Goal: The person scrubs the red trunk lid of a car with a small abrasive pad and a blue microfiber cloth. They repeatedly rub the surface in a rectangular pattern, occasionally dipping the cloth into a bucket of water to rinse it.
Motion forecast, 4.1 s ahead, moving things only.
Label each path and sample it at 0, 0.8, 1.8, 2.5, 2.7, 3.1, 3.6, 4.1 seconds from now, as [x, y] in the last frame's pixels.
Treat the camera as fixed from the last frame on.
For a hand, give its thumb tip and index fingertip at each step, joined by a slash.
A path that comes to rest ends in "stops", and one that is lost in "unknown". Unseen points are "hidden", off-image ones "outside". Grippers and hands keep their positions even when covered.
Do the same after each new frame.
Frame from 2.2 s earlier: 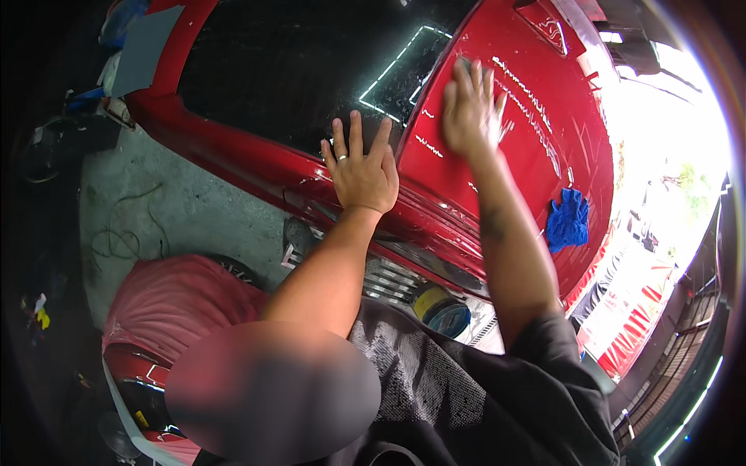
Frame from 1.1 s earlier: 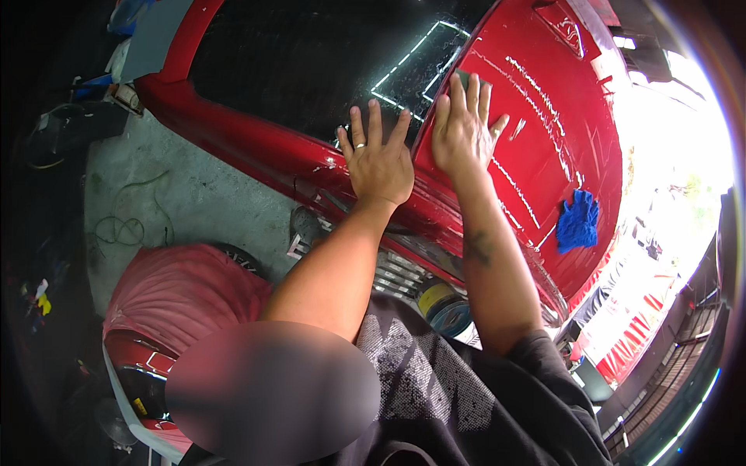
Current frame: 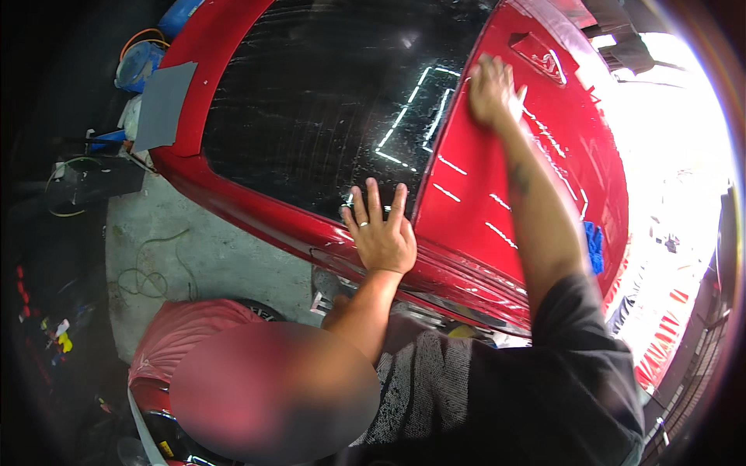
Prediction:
small gray-green abrasive pad: [488, 65] [434, 187] [470, 144] [473, 235] [518, 102] [459, 223] [448, 230] [435, 226]
right hand: [474, 70]/[486, 57] [414, 217]/[424, 181] [450, 173]/[461, 136] [452, 267]/[463, 230] [509, 116]/[515, 94] [441, 255]/[451, 219] [428, 256]/[440, 217] [412, 258]/[421, 222]

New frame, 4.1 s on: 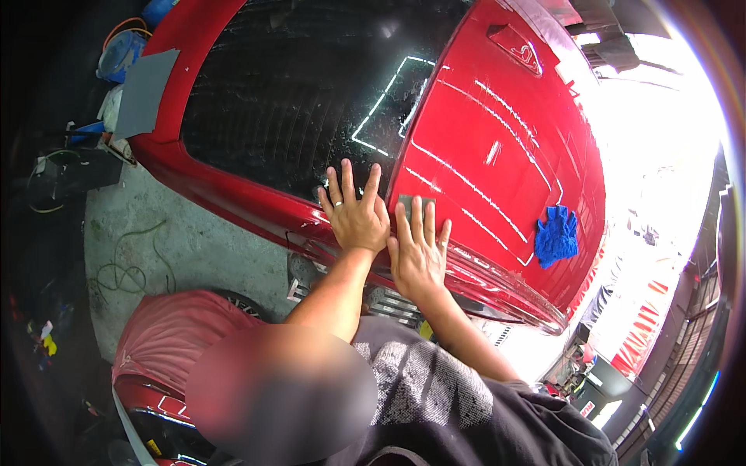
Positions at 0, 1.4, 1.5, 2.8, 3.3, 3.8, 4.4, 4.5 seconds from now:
small gray-green abrasive pad: [415, 207] [460, 90] [441, 120] [451, 227] [473, 179] [508, 100] [497, 90] [471, 128]
right hand: [392, 238]/[402, 203] [446, 97]/[457, 82] [420, 142]/[435, 117] [434, 242]/[445, 204] [455, 198]/[467, 163] [493, 120]/[505, 97] [475, 111]/[486, 89] [462, 148]/[474, 119]

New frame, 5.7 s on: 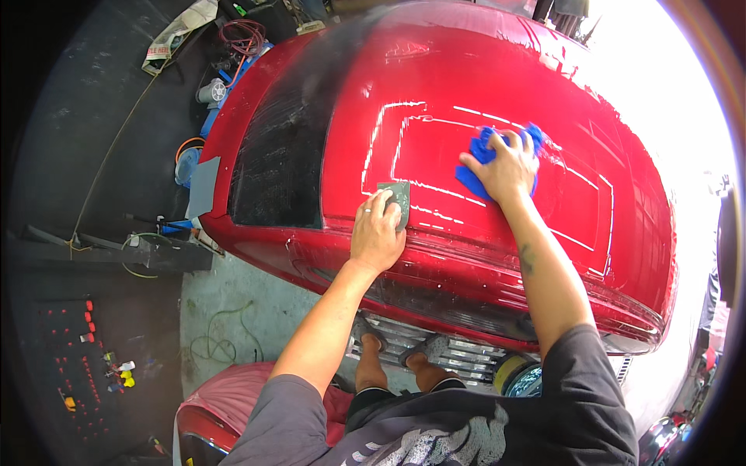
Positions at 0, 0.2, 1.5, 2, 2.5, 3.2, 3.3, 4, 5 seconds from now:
blue microfiber cloth: [492, 157] [446, 151] [570, 198] [583, 206] [587, 203] [592, 188] stops
small gray-green abrasive pad: [395, 202] [397, 199] hidden [389, 176] [400, 177] [415, 129] [425, 114] [437, 91] [450, 111]
left hand: [395, 224]/[392, 217] [405, 220]/[399, 191] [424, 84]/[409, 66] [395, 205]/[393, 171] [418, 214]/[408, 164] [430, 179]/[425, 131] [439, 150]/[433, 107] [445, 124]/[436, 86] [465, 147]/[453, 106]
right hand: [467, 160]/[491, 141] [433, 141]/[439, 133] [550, 235]/[573, 228] [547, 234]/[569, 229] [548, 237]/[571, 229] [547, 241]/[570, 232] stops

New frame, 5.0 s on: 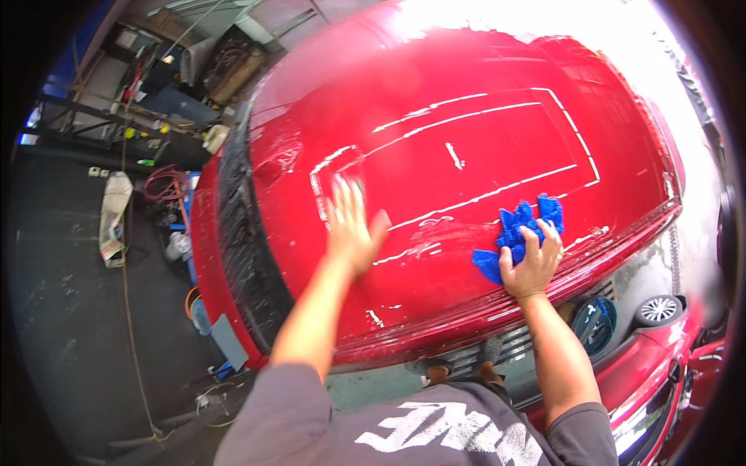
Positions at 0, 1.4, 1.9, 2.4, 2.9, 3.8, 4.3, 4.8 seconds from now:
blue microfiber cloth: [519, 235] [514, 237] [518, 234] [514, 236] [508, 232] [439, 253] [381, 272] [625, 301]
small gray-green abrasive pad: [350, 192] [351, 269] [362, 227] [371, 257] [380, 286] [538, 257] [599, 354] [582, 376]
left hand: [385, 216]/[350, 183] [384, 289]/[350, 248] [402, 253]/[362, 216] [365, 129]/[329, 115] [390, 300]/[385, 283] [484, 257]/[452, 226] [397, 249]/[378, 255] [629, 301]/[625, 295]
right hand: [508, 250]/[524, 227] [506, 251]/[522, 229] [508, 247]/[524, 225] [503, 246]/[520, 225] [496, 240]/[514, 223] [534, 263]/[542, 254] [597, 360]/[600, 353] [579, 369]/[580, 367]

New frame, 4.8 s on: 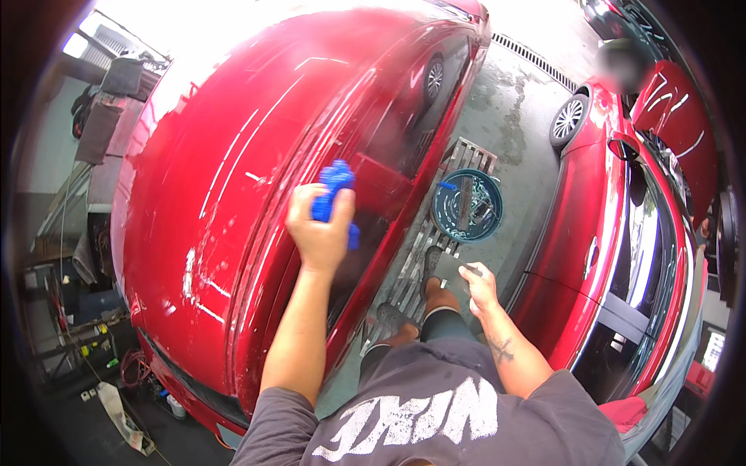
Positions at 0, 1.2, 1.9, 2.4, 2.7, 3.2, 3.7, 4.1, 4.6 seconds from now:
blue microfiber cloth: [336, 200] [450, 220] [215, 207] [185, 331] [146, 276] [214, 97] [158, 304] [203, 238] [204, 287]
small gray-green abrasive pad: [472, 270] hidden hidden hidden [281, 131] [282, 134] [276, 136] [270, 137] [273, 125]
left hand: [342, 195]/[327, 197] [450, 220]/[444, 209] [244, 201]/[208, 206] [192, 327]/[171, 345] [150, 272]/[141, 281] [223, 98]/[211, 98] [166, 304]/[159, 311] [221, 239]/[208, 244] [216, 289]/[195, 298]
right hand: [460, 267]/[462, 263] [467, 235]/[470, 233] [294, 155]/[289, 131] [278, 137]/[279, 119] [280, 146]/[279, 127] [280, 147]/[279, 129] [273, 150]/[272, 132] [267, 154]/[267, 134] [271, 128]/[270, 115]

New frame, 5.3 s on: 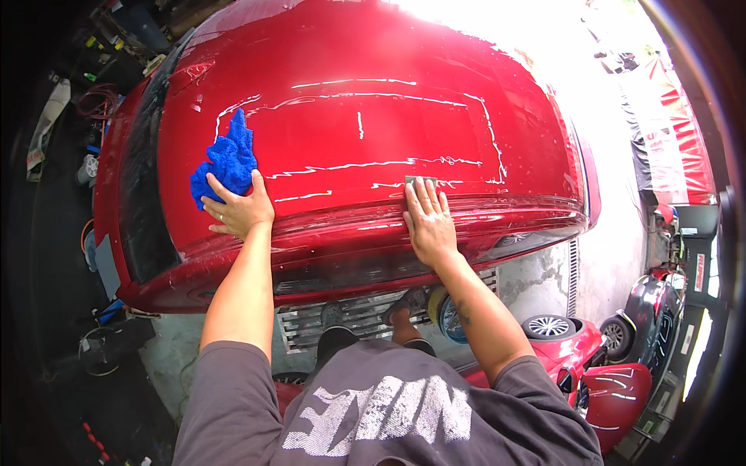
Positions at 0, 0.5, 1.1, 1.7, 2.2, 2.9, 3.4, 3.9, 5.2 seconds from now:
small gray-green abrasive pad: [421, 186] [417, 134] [397, 21] [420, 196] [394, 80] [384, 84] [387, 87] [378, 34] [409, 166]
left hand: [254, 172]/[205, 177] [257, 180]/[208, 181] [259, 187]/[206, 186] [259, 172]/[208, 177] [255, 181]/[206, 194] [251, 183]/[201, 196] [257, 185]/[208, 198] [257, 187]/[206, 199] [258, 180]/[208, 191]
right hand: [406, 212]/[410, 184] [404, 160]/[408, 132] [385, 25]/[390, 16] [405, 223]/[408, 192] [386, 100]/[390, 80] [378, 103]/[383, 82] [380, 109]/[383, 86] [370, 41]/[375, 29] [395, 179]/[397, 146]

